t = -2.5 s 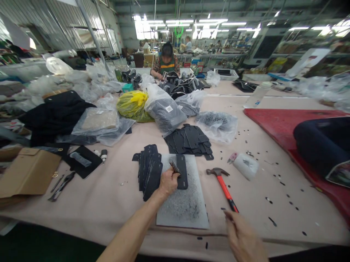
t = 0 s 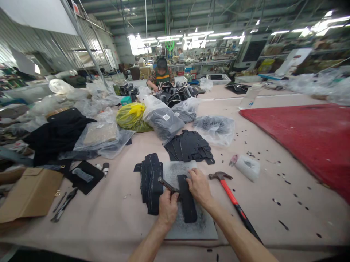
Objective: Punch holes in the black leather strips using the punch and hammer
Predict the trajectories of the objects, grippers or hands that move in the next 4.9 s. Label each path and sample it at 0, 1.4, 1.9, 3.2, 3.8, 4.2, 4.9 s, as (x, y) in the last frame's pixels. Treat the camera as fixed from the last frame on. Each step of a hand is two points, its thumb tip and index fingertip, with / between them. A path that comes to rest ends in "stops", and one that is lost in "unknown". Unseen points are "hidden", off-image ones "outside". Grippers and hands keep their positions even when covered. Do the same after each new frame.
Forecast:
claw hammer with red and black handle: (232, 198) (232, 198) (232, 198) (222, 171) (231, 190) (237, 201) (237, 201)
metal hole punch: (168, 186) (178, 172) (183, 175) (185, 175) (184, 174) (185, 174) (173, 168)
left hand: (175, 193)/(177, 193) (184, 175)/(186, 175) (183, 178)/(186, 176) (183, 179)/(186, 178) (184, 178)/(186, 178) (186, 177)/(187, 176) (179, 175)/(181, 178)
right hand: (188, 180)/(186, 173) (182, 211)/(185, 193) (221, 204)/(221, 194) (231, 183)/(238, 190) (236, 198)/(239, 207) (191, 211)/(187, 191) (191, 210)/(186, 192)

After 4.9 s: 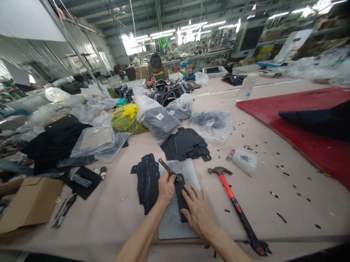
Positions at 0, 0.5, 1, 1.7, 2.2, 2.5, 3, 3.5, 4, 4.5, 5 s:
claw hammer with red and black handle: (232, 196) (232, 196) (232, 196) (232, 196) (232, 196) (232, 196) (230, 195) (232, 179) (209, 195) (236, 175) (210, 190)
metal hole punch: (167, 168) (172, 167) (172, 179) (172, 181) (174, 182) (178, 185) (181, 186) (182, 184) (182, 186) (179, 182) (182, 185)
black leather strip: (182, 199) (181, 186) (180, 179) (180, 177) (180, 178) (180, 178) (177, 177) stops
left hand: (173, 175)/(175, 177) (176, 176)/(179, 175) (176, 186)/(180, 184) (178, 187)/(181, 185) (178, 188)/(183, 186) (179, 190)/(183, 187) (180, 191)/(183, 191) stops
right hand: (186, 209)/(181, 191) (184, 204)/(184, 185) (185, 197)/(183, 180) (186, 196)/(184, 179) (188, 198)/(184, 179) (188, 197)/(184, 179) (229, 201)/(230, 198) (225, 194)/(227, 198) (220, 204)/(227, 211) (232, 188)/(237, 201) (216, 198)/(225, 205)

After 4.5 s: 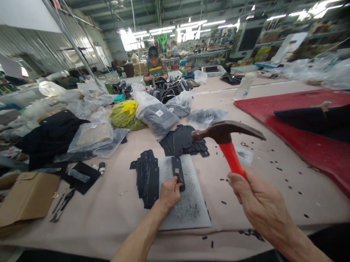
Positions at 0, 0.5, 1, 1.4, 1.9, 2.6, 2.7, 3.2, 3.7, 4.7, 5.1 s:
claw hammer with red and black handle: (236, 167) (210, 183) (223, 171) (224, 180) (227, 195) stops
metal hole punch: (178, 177) (182, 180) (183, 182) (182, 179) (180, 180) (169, 170) (170, 171) (171, 172) (170, 172) (161, 190) (162, 191)
black leather strip: (178, 171) (178, 171) (178, 171) (178, 171) (178, 170) (178, 173) (178, 173) (179, 174) (179, 174) (180, 176) (178, 147)
left hand: (179, 184)/(181, 186) (179, 185)/(182, 185) (179, 185)/(183, 185) (179, 185)/(183, 185) (179, 184)/(182, 185) (173, 177)/(177, 176) (173, 176)/(176, 176) (174, 178)/(177, 178) (174, 177)/(177, 177) (166, 193)/(171, 191) (166, 197)/(170, 196)
right hand: (232, 178)/(236, 191) (216, 189)/(224, 196) (224, 187)/(231, 193) (229, 191)/(235, 200) (189, 190)/(185, 182) (186, 190)/(183, 185) (186, 189)/(183, 186) (201, 217)/(197, 215) (220, 225)/(214, 218) (179, 180)/(180, 179) (167, 160)/(170, 152)

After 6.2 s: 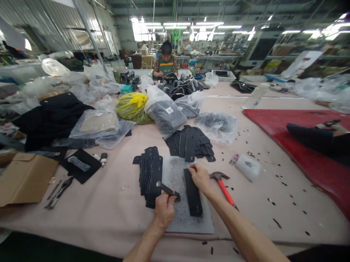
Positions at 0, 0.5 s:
left hand: (173, 196)/(177, 194) (174, 188)/(176, 192)
right hand: (191, 168)/(189, 168) (186, 211)/(191, 192)

